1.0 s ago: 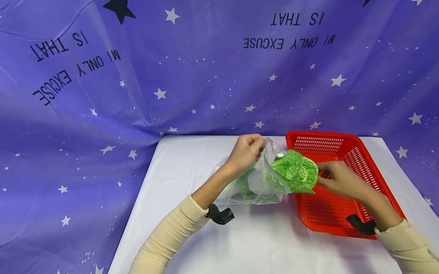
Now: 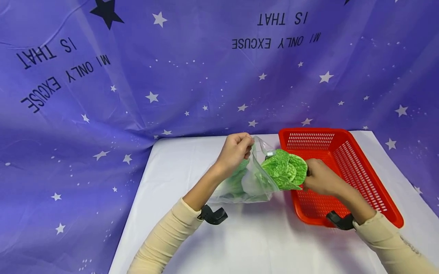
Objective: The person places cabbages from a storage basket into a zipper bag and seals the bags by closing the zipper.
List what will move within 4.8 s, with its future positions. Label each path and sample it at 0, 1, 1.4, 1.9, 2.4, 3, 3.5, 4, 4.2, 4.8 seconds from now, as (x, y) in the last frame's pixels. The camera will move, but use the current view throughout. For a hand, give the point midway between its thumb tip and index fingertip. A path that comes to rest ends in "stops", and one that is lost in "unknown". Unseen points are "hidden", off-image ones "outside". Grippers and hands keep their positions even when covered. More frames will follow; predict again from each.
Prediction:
clear zipper bag: (247, 177) (260, 162) (255, 156) (257, 163) (264, 162) (260, 161) (254, 162) (254, 161) (253, 162) (260, 161)
green and white cabbage: (276, 173) (266, 153) (254, 165) (256, 170) (263, 172) (258, 173) (256, 173) (252, 171) (252, 174) (262, 169)
dark green leafy cabbage: (233, 183) (246, 153) (244, 148) (244, 155) (249, 157) (246, 157) (248, 155) (240, 155) (239, 158) (232, 173)
left hand: (248, 145) (219, 132) (216, 129) (217, 140) (237, 108) (249, 110) (247, 107) (244, 108) (242, 110) (214, 118)
right hand: (299, 181) (303, 131) (302, 126) (297, 132) (297, 136) (293, 145) (278, 181) (269, 191) (274, 184) (315, 149)

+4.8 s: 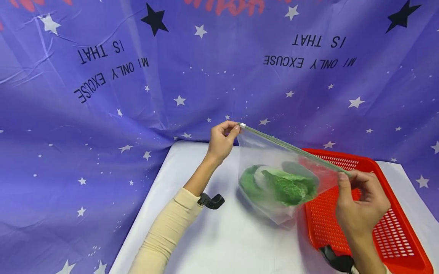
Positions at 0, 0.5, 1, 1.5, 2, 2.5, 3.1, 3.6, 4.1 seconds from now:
clear zipper bag: (283, 177) (276, 172) (275, 171) (269, 174) (281, 173) stops
green and white cabbage: (284, 185) (279, 179) (279, 177) (266, 178) stops
left hand: (240, 128) (229, 131) (230, 135) (235, 136) stops
right hand: (342, 174) (341, 150) (334, 145) (272, 141) (245, 137) (245, 137) (243, 139) stops

